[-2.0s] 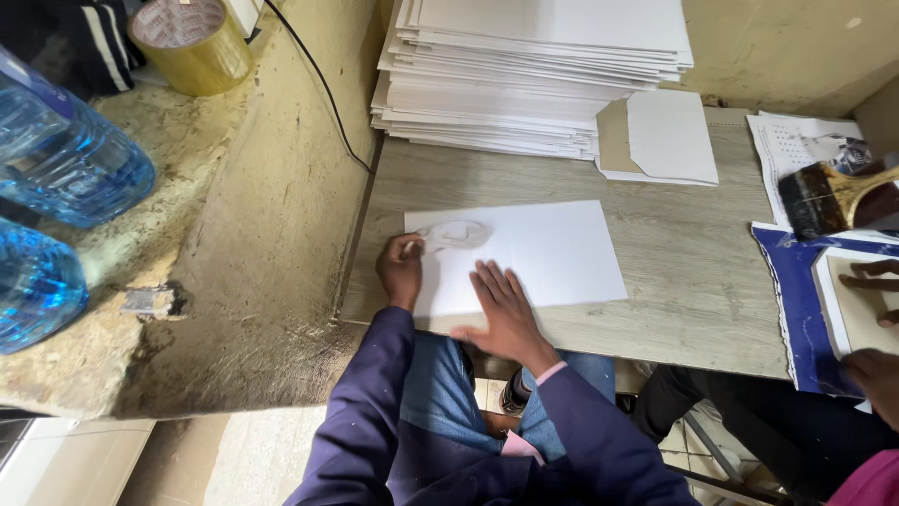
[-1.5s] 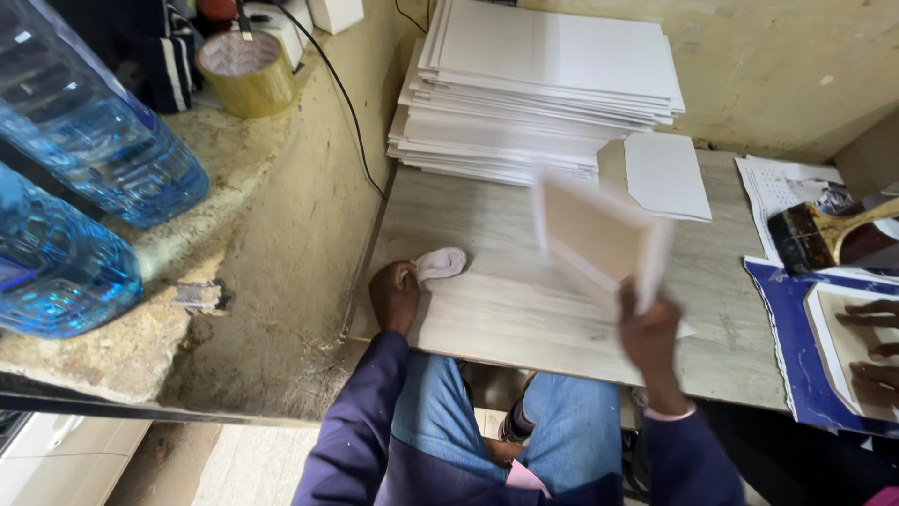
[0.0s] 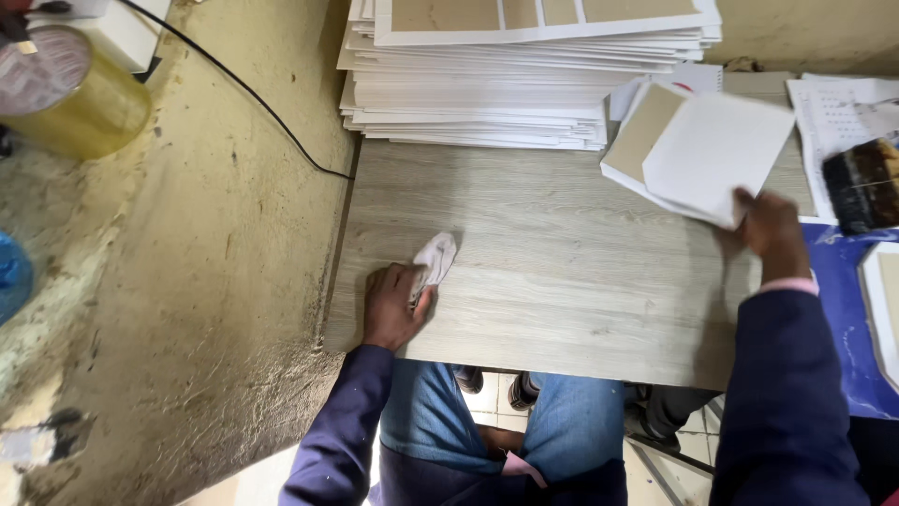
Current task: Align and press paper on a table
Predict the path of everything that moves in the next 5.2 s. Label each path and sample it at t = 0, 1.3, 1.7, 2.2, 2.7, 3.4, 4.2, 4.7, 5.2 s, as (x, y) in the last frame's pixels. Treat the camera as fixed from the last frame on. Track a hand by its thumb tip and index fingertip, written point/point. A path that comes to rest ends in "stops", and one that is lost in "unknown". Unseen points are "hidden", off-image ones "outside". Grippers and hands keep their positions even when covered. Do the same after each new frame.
white paper-covered cardboard cover: (698, 152) (536, 359) (518, 336) (509, 320) (501, 305) stops
crumpled white cloth: (433, 263) (547, 196) (547, 196) (547, 196) (547, 196) (547, 196) (547, 196) (547, 196) (556, 228)
left hand: (433, 288)/(421, 269) (483, 384)/(497, 352) (400, 344)/(405, 310) (417, 262)/(412, 253) (464, 248)/(455, 233) (488, 275)/(490, 255) (462, 265)/(461, 255) (451, 275)/(435, 245) (437, 268)/(437, 248)
right hand: (738, 189)/(743, 216) (620, 342)/(607, 319) (694, 291)/(646, 282) (608, 268)/(609, 259) (494, 271)/(518, 235) (494, 273)/(510, 259) (524, 275)/(553, 256) (553, 267)/(574, 255) (542, 260)/(541, 257)

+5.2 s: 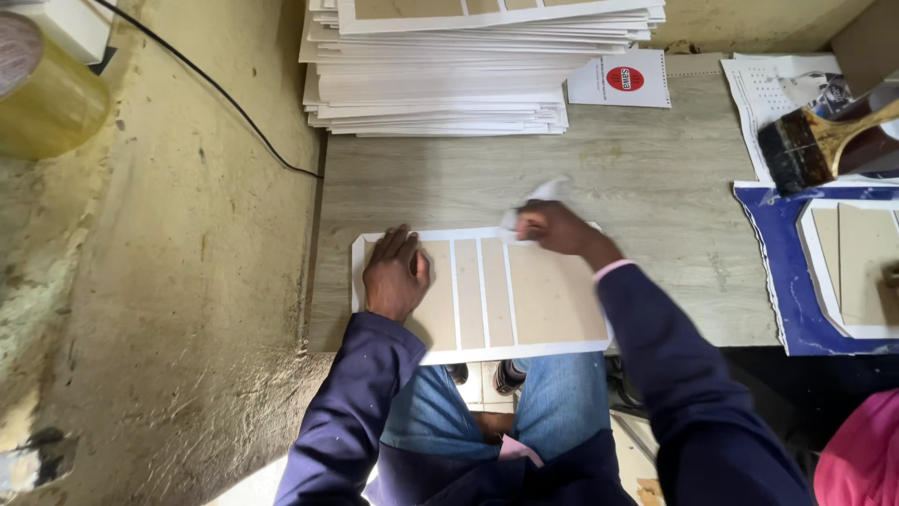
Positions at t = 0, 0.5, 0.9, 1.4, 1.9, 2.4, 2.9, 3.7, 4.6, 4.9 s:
white paper-covered cardboard cover: (480, 292) (482, 294) (481, 293) (480, 296) (480, 293) (465, 334) (498, 336) (511, 264) (488, 289) (492, 290)
crumpled white cloth: (531, 207) (533, 209) (495, 209) (433, 206) (459, 198) (468, 179) stops
left hand: (420, 254)/(418, 234) (418, 251)/(417, 234) (420, 255)/(414, 231) (425, 264)/(422, 256) (485, 395)/(484, 407) (396, 360)/(382, 350) (443, 344)/(412, 312) (400, 243)/(401, 236) (485, 254)/(483, 236) (485, 257)/(483, 230)
right hand: (520, 238)/(520, 235) (523, 234)/(528, 235) (482, 235)/(491, 229) (413, 228)/(414, 223) (464, 220)/(468, 202) (472, 224)/(469, 186) (432, 306)/(450, 304) (622, 185)/(608, 170) (492, 254)/(492, 241) (489, 255)/(498, 237)

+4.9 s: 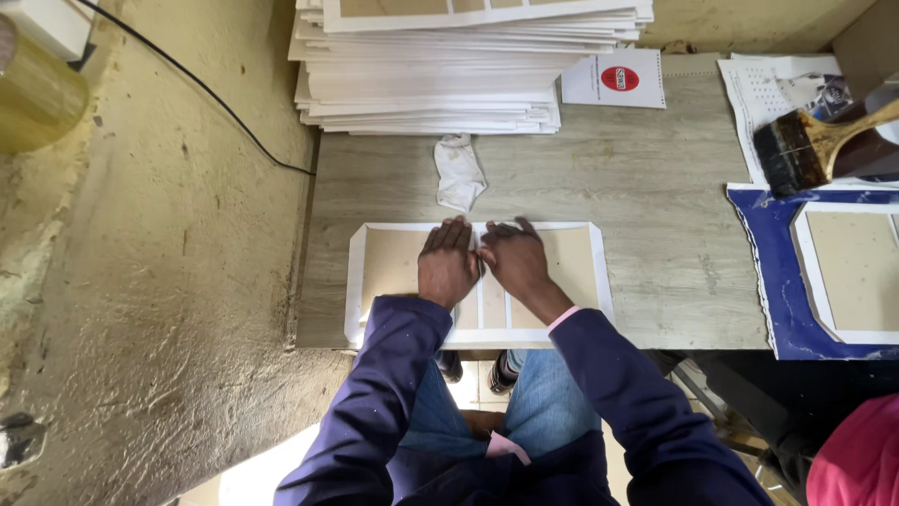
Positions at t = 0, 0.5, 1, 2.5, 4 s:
white paper-covered cardboard cover: (480, 284) (478, 278) (479, 277) (472, 285) (462, 322)
crumpled white cloth: (458, 173) (458, 173) (458, 173) (379, 181) (533, 158)
left hand: (472, 250)/(470, 223) (427, 246)/(420, 223) (417, 245)/(420, 235) (448, 308)/(433, 325) (374, 217)/(383, 216)
right hand: (476, 248)/(486, 230) (485, 249)/(506, 233) (516, 238)/(550, 217) (386, 207)/(392, 200) (511, 203)/(508, 192)

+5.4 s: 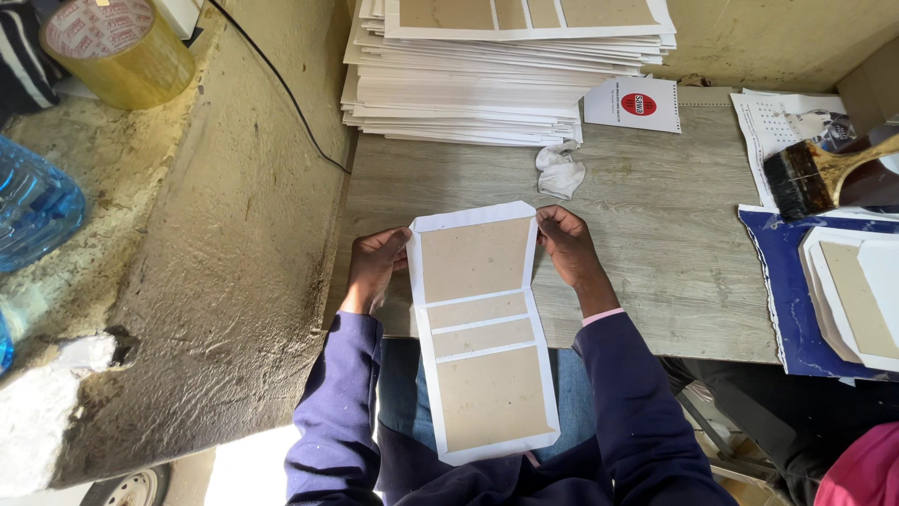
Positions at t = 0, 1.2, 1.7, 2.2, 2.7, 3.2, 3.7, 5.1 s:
white paper-covered cardboard cover: (480, 326) (492, 330) (494, 327) (494, 332) (497, 331) (525, 265) (500, 332) (498, 341)
crumpled white cloth: (559, 171) (559, 171) (556, 162) (491, 203) (563, 180) stops
left hand: (411, 232)/(415, 228) (451, 246)/(449, 225) (451, 252)/(457, 226) (445, 252)/(453, 241) (426, 256)/(440, 244) (407, 236)/(414, 225) (439, 229)/(445, 231) (433, 242)/(442, 229)
right hand: (538, 217)/(532, 219) (460, 250)/(463, 237) (536, 193)/(528, 181) (498, 233)/(499, 224) (452, 424)/(449, 414) (641, 217)/(660, 198) (560, 230)/(556, 227) (563, 223)/(558, 227)

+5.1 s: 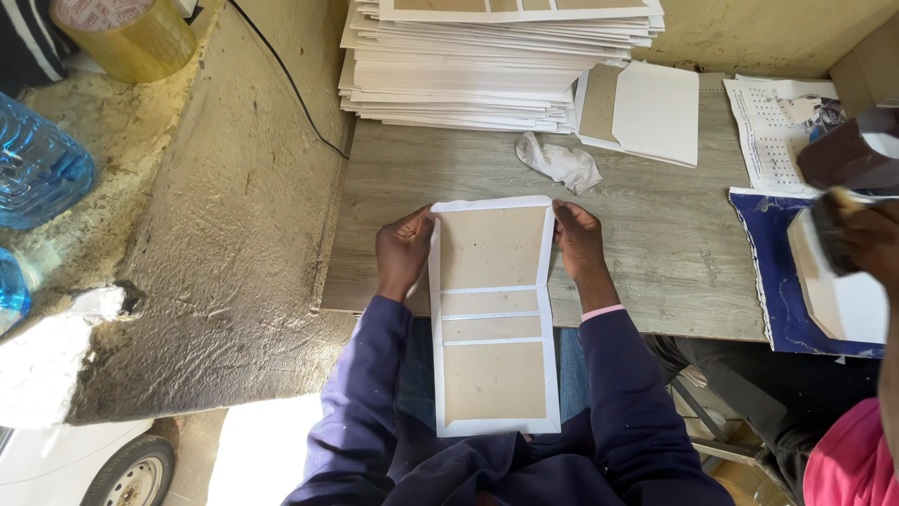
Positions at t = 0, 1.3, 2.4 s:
crumpled white cloth: (558, 163) (558, 163) (489, 199)
left hand: (428, 218)/(437, 206) (467, 229)/(468, 208) (477, 225)/(477, 222)
right hand: (556, 203)/(551, 207) (474, 233)/(475, 223) (502, 215)/(503, 211)

